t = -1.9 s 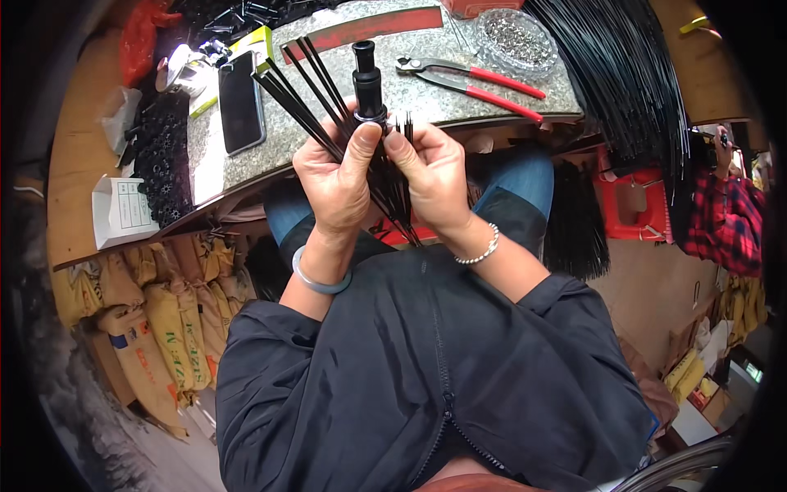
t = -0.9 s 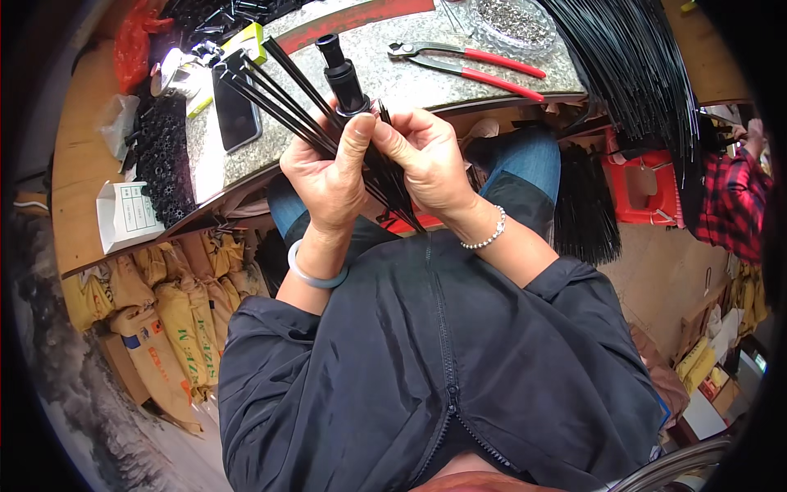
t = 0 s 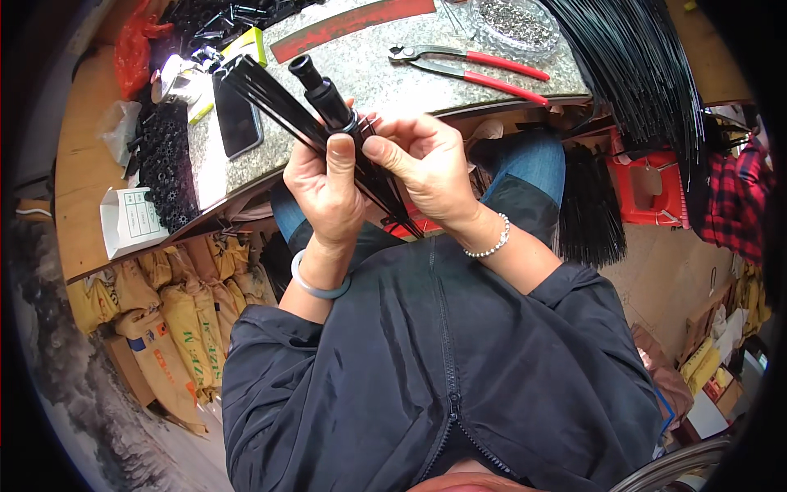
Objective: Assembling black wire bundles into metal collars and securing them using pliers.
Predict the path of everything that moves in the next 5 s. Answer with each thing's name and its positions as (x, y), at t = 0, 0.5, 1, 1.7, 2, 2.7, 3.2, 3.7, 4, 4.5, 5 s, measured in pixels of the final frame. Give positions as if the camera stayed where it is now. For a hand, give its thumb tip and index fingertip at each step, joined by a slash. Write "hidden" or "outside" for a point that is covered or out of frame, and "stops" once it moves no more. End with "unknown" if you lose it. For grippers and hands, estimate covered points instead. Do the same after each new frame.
black umbrella rib bundle with tubular collar: (350, 154) (345, 149) (351, 149) (350, 136) (328, 124) (318, 137) (308, 144) (282, 160) (301, 148) (311, 121) (307, 121)
red-handled pliers: (465, 68) (465, 68) (465, 68) (465, 68) (465, 68) (465, 68) (465, 68) (465, 64) (459, 73) (476, 125) (447, 121)
left hand: (340, 133)/(341, 104) (331, 138)/(329, 104) (337, 149)/(343, 109) (316, 133)/(348, 94) (357, 123)/(368, 73) (362, 107)/(373, 74) (349, 116)/(359, 83) (330, 121)/(336, 85) (342, 120)/(352, 88) (351, 91)/(360, 62) (350, 88)/(350, 59)
right hand: (369, 147)/(365, 137) (371, 138)/(367, 137) (373, 142)/(370, 148) (363, 144)/(357, 133) (349, 191)/(358, 163) (354, 142)/(363, 115) (427, 89)/(419, 106) (509, 98)/(536, 88) (484, 103)/(499, 95) (525, 167)/(520, 133) (521, 160)/(513, 124)

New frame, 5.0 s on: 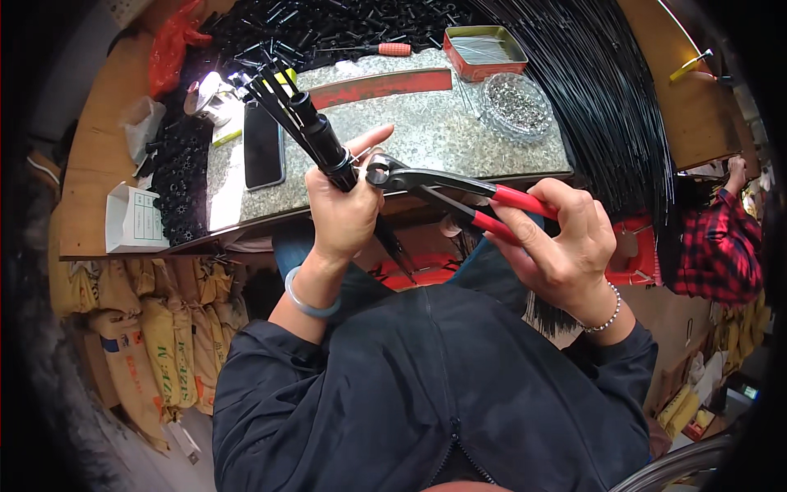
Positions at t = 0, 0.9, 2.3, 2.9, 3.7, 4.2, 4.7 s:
black umbrella rib bundle with tubular collar: (341, 176) (341, 199) (355, 204) (345, 188) (356, 198) (357, 200) (328, 187)
red-handled pliers: (457, 197) (432, 251) (447, 233) (463, 222) (439, 237) (495, 132) (452, 176)
left hand: (382, 156)/(384, 129) (392, 180)/(401, 155) (398, 199)/(414, 170) (391, 168)/(400, 145) (398, 169)/(409, 150) (397, 171)/(407, 156) (367, 152)/(377, 136)
right hand: (509, 231)/(508, 204) (477, 319)/(465, 267) (484, 267)/(464, 234) (497, 267)/(491, 270) (467, 288)/(479, 282) (425, 248)/(444, 191) (485, 222)/(485, 192)

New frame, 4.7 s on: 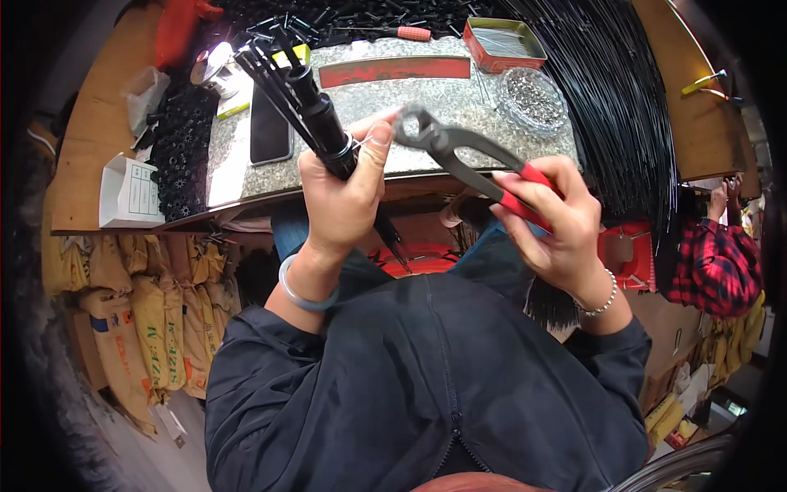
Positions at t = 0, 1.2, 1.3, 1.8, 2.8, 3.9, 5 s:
black umbrella rib bundle with tubular collar: (342, 164) (371, 185) (372, 184) (379, 183) (383, 188) (359, 179) (392, 196)
red-handled pliers: (473, 160) (453, 226) (457, 219) (463, 237) (459, 220) (542, 74) (446, 292)
left hand: (386, 129)/(395, 114) (419, 165)/(431, 139) (419, 166)/(432, 140) (431, 175)/(431, 142) (433, 170)/(444, 151) (412, 166)/(420, 144) (449, 195)/(449, 150)
right hand: (500, 210)/(504, 179) (480, 290)/(467, 234) (482, 284)/(474, 227) (487, 298)/(473, 247) (488, 251)/(477, 241) (539, 95)/(541, 100) (420, 209)/(438, 185)

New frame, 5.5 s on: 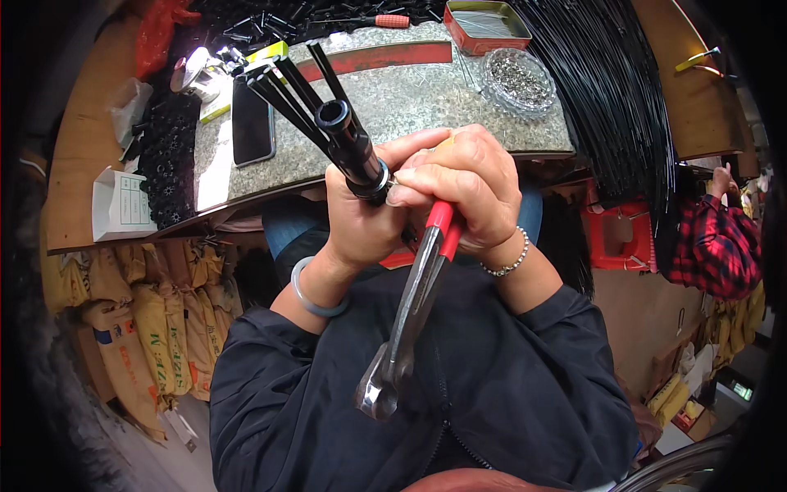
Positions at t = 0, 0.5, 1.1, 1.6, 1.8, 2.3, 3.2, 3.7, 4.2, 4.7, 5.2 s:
black umbrella rib bundle with tubular collar: (369, 184) (368, 183) (345, 162) (346, 163) (342, 162) (333, 157) (289, 214) (517, 303) (500, 199) (474, 205) (469, 228)
red-handled pliers: (416, 295) (441, 276) (445, 195) (445, 193) (437, 192) (431, 176) (464, 126) stops
left hand: (433, 179)/(434, 136) (428, 179)/(425, 127) (393, 134)/(406, 111) (404, 137)/(411, 125) (393, 133)/(413, 122) (379, 128)/(389, 109) (260, 170)/(273, 132) (266, 218)/(296, 255) (480, 234)/(496, 167) (441, 166)/(446, 163) (418, 207)/(421, 187)
right hand: (389, 199)/(408, 179) (391, 189)/(409, 158) (482, 241)/(462, 215) (479, 227)/(498, 238) (467, 222)/(446, 214) (466, 207)/(474, 197) (472, 347)/(469, 321) (523, 353)/(520, 230) (453, 207)/(452, 230) (492, 188)/(459, 131) (570, 212)/(534, 199)

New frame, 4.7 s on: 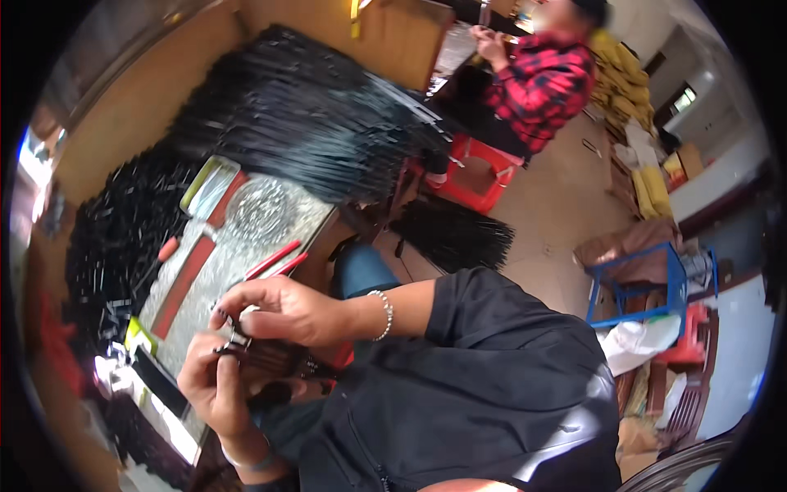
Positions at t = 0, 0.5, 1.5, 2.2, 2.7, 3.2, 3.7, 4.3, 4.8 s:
black umbrella rib bundle with tubular collar: (264, 354) (261, 377) (255, 357) (254, 367) (255, 361) (244, 369) (238, 374) (246, 377) (245, 371)
round black notched cap: hidden hidden hidden (174, 320) (181, 321) (189, 334) (197, 345) (207, 350) (204, 341)
left hand: (229, 353)/(232, 347) (256, 373)/(249, 359) (134, 430)/(128, 425) (159, 335)/(161, 294) (167, 341)/(166, 301) (204, 352)/(179, 318) (204, 359)/(188, 335) (213, 371)/(199, 351) (202, 358)/(168, 302)
right hand: (250, 346)/(220, 325) (262, 338)/(267, 332) (233, 347)/(237, 333) (237, 361)/(229, 351) (237, 357)/(231, 349) (232, 362)/(231, 353) (233, 367)/(222, 358) (242, 347)/(222, 350) (232, 347)/(214, 346)

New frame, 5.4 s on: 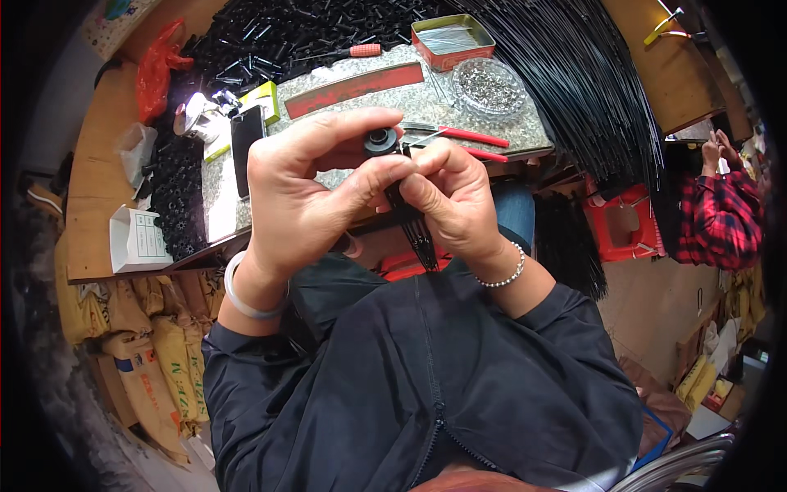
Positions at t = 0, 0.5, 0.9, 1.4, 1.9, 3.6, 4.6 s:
black umbrella rib bundle with tubular collar: (408, 215) (403, 211) (384, 182) (336, 197) (314, 196) (336, 198) (352, 198)
red-handled pliers: (448, 139) (448, 139) (448, 139) (448, 139) (439, 137) (427, 230) (428, 205)
round black notched cap: (381, 140) (380, 146) (355, 135) (327, 179) (304, 178) (330, 180) (349, 179)
left hand: (386, 164)/(388, 115) (407, 170)/(409, 106) (395, 145)/(379, 71) (374, 150)/(389, 147) (331, 143)/(350, 127) (362, 155)/(382, 136) (378, 159)/(395, 143)
right hand: (409, 185)/(410, 171) (397, 186)/(382, 211) (369, 175)/(378, 158) (388, 212)/(392, 156) (455, 152)/(464, 139) (476, 306)/(444, 269) (451, 235)/(460, 235)

